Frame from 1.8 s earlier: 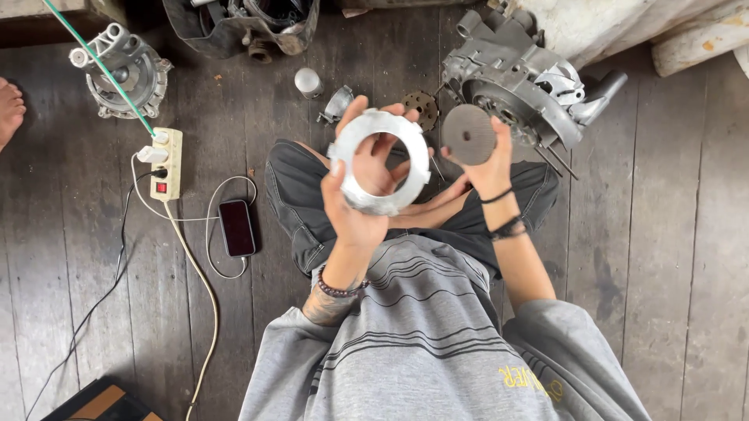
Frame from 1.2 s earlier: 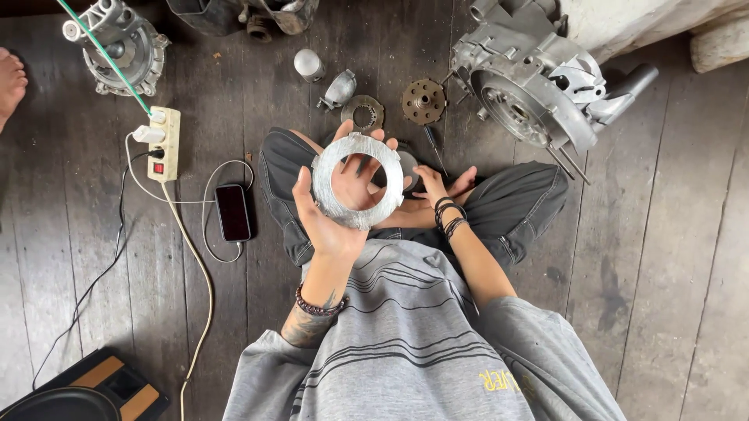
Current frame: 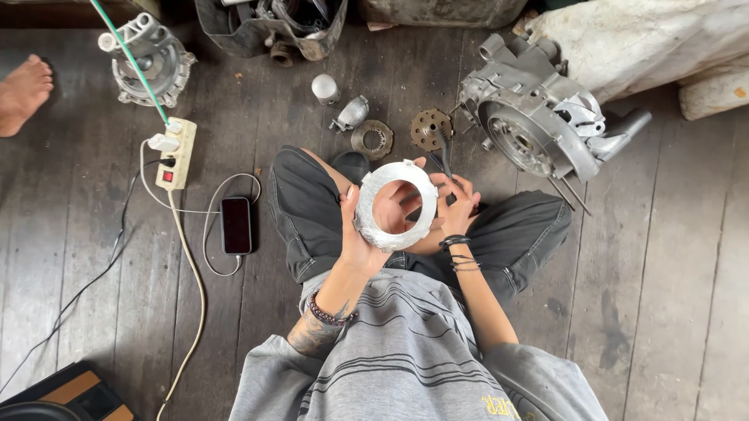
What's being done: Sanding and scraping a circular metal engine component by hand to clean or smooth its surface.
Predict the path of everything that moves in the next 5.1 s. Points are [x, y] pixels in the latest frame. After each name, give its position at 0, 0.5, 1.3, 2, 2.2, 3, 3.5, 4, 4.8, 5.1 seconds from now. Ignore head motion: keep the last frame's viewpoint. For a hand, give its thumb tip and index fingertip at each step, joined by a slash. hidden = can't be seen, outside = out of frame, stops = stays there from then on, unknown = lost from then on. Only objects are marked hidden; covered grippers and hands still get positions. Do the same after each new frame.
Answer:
silver metal clutch ring plate: [396, 206] [374, 210] [379, 212] [403, 207] [403, 203] [373, 195] [364, 195] [400, 220] [398, 221] [388, 215]
black-handled wire brush: [446, 167] [457, 215] [419, 219] [424, 240] [423, 238] [405, 237] [391, 257] [429, 238] [423, 240] [416, 235]
left hand: [351, 180]/[413, 169] [342, 196]/[388, 181] [367, 216]/[399, 175] [398, 214]/[415, 169] [400, 221]/[410, 165] [353, 192]/[381, 154] [342, 191]/[368, 154] [360, 201]/[361, 166] [269, 234]/[239, 223] [348, 220]/[312, 186]
right hand: [444, 193]/[442, 177] [458, 247]/[463, 219] [419, 235]/[423, 212] [424, 252]/[422, 237] [426, 252]/[423, 233] [411, 248]/[405, 231] [398, 266]/[389, 248] [405, 241]/[402, 247] stops

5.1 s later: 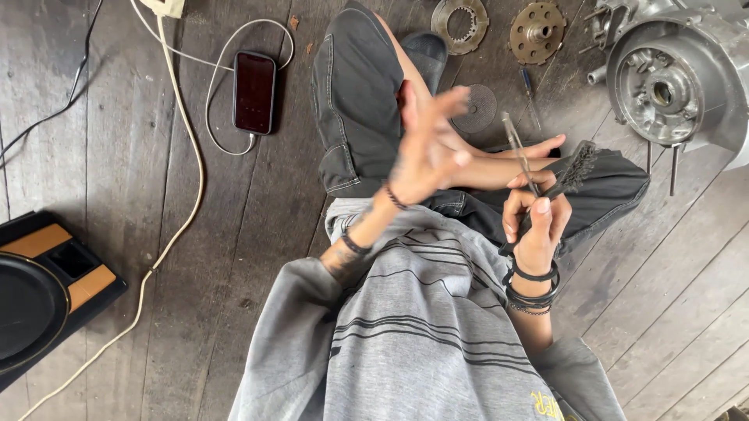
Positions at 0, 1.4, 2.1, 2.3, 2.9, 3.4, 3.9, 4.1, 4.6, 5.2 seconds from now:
silver metal clutch ring plate: [520, 156] [498, 151] [494, 150] [503, 172] [515, 156] [556, 195] [573, 209] [580, 203] [565, 207] [567, 198]
black-handled wire brush: [552, 193] [522, 197] [515, 204] [541, 177] [507, 200] [540, 210] [561, 195] [557, 199] [563, 208] [572, 198]
left hand: [468, 149]/[437, 86] [489, 161]/[527, 102] [473, 165]/[531, 95] [482, 183]/[544, 120] [487, 186]/[537, 87] [521, 238]/[591, 136] [540, 259]/[614, 153] [544, 254]/[618, 143] [556, 255]/[603, 154] [552, 246]/[598, 160]
right hand: [545, 198]/[514, 190] [519, 196]/[518, 191] [511, 205]/[509, 204] [548, 187]/[546, 180] [506, 210]/[510, 198] [544, 213]/[546, 196] [566, 212]/[568, 190] [561, 210]/[563, 189] [560, 219]/[562, 200] [581, 207]/[575, 189]

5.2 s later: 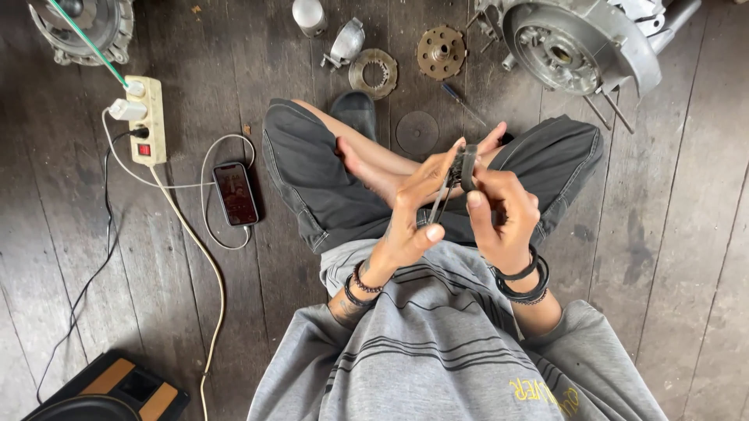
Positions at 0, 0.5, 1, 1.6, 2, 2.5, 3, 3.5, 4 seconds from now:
silver metal clutch ring plate: [445, 189] [429, 182] [432, 177] [419, 172] [407, 175] [382, 181] [393, 195] [431, 240] [461, 248]
black-handled wire brush: [470, 185] [443, 225] [442, 209] [434, 226] [449, 213] [440, 216] [620, 190] [624, 242] [616, 262]
left hand: [441, 234]/[464, 148] [405, 210]/[460, 167] [412, 181]/[447, 125] [393, 177]/[432, 112] [364, 182]/[426, 113] [321, 186]/[397, 114] [337, 197]/[406, 121] [364, 237]/[462, 158] [386, 248]/[494, 160]
right hand: [479, 189]/[470, 177] [439, 225]/[434, 210] [450, 211]/[443, 198] [430, 225]/[419, 211] [447, 213]/[438, 200] [443, 222]/[436, 211] [612, 197]/[637, 152] [608, 242]/[611, 204] [572, 264]/[595, 230]

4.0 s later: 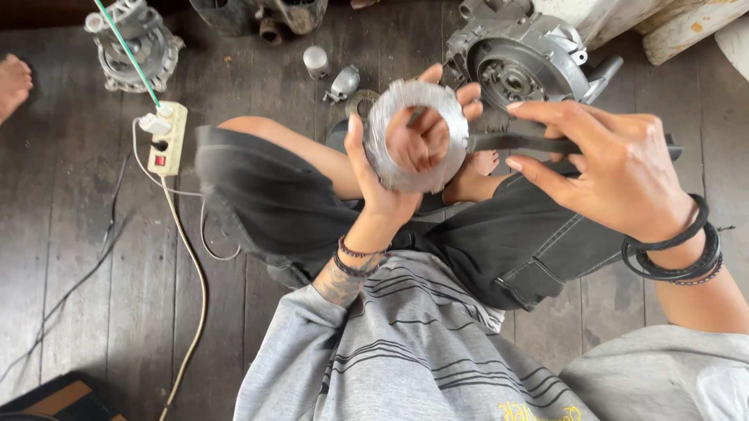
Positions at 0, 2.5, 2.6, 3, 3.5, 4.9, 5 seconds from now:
silver metal clutch ring plate: [417, 137] [455, 92] [447, 90] [416, 47] [413, 36] [446, 73] [442, 65]
black-handled wire brush: [541, 144] hidden [596, 76] [497, 36] [512, 2] [496, 59] [484, 71]
left hand: [353, 115]/[438, 70] [380, 73]/[479, 13] [375, 70]/[474, 11] [353, 27]/outside [354, 32]/outside [392, 77]/[459, 48] [396, 41]/[469, 21]

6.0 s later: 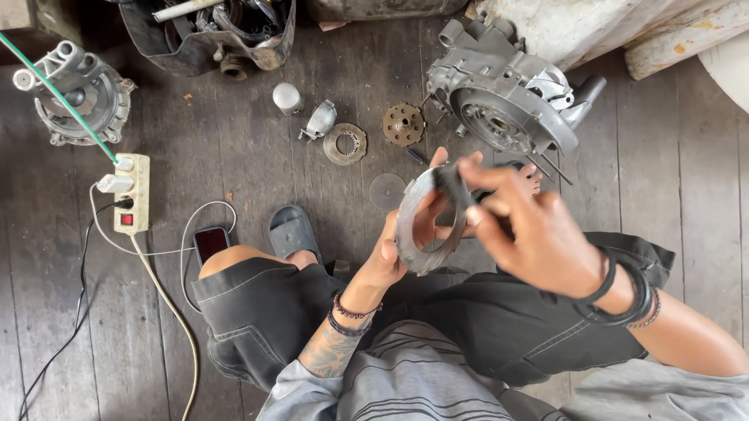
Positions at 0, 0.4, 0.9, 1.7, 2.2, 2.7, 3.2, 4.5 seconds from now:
silver metal clutch ring plate: [432, 220] [453, 221] [435, 207] [428, 212] [431, 213] [425, 210] [415, 213] [413, 205]
black-handled wire brush: [470, 203] [496, 199] [465, 217] [460, 223] [470, 212] [459, 232] [444, 231] [444, 204]
left hand: [391, 246]/[445, 153] [422, 257]/[478, 180] [403, 242]/[447, 146] [393, 246]/[448, 155] [400, 247]/[458, 162] [391, 248]/[442, 156] [364, 212]/[438, 182] [387, 213]/[431, 146]
right hand: [475, 211]/[471, 172] [498, 199]/[498, 171] [463, 226]/[460, 188] [459, 232]/[451, 196] [467, 220]/[458, 181] [461, 240]/[444, 212] [440, 232]/[422, 202] [444, 207]/[429, 177]

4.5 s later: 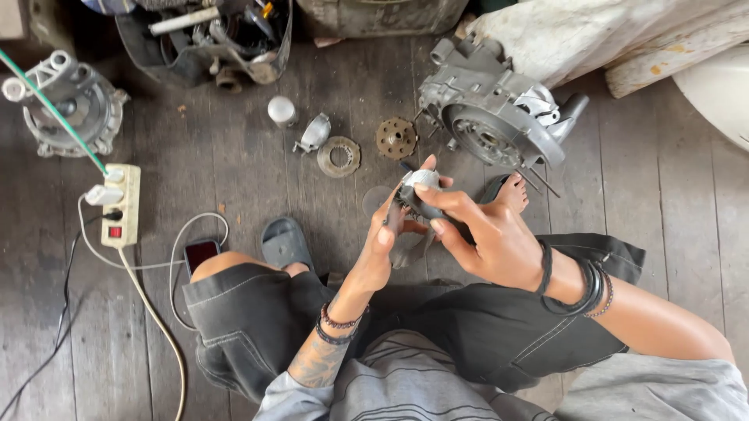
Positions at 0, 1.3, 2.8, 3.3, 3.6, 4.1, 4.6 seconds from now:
silver metal clutch ring plate: [413, 219] [418, 228] [421, 210] [378, 192] [395, 199] [377, 189] [393, 204]
black-handled wire brush: [442, 218] [454, 213] [441, 243] [433, 240] [446, 238] [457, 245] [464, 222]
left hand: [389, 227]/[430, 162] [398, 256]/[447, 173] [381, 209]/[444, 160] [369, 246]/[349, 135] [415, 273]/[365, 145] [410, 252]/[339, 143] [414, 278]/[368, 145]
right hand: [442, 220]/[427, 191] [453, 216]/[430, 185] [440, 245]/[413, 221] [442, 248]/[413, 229] [455, 237]/[429, 217] [460, 244]/[431, 226] [456, 240]/[429, 219]

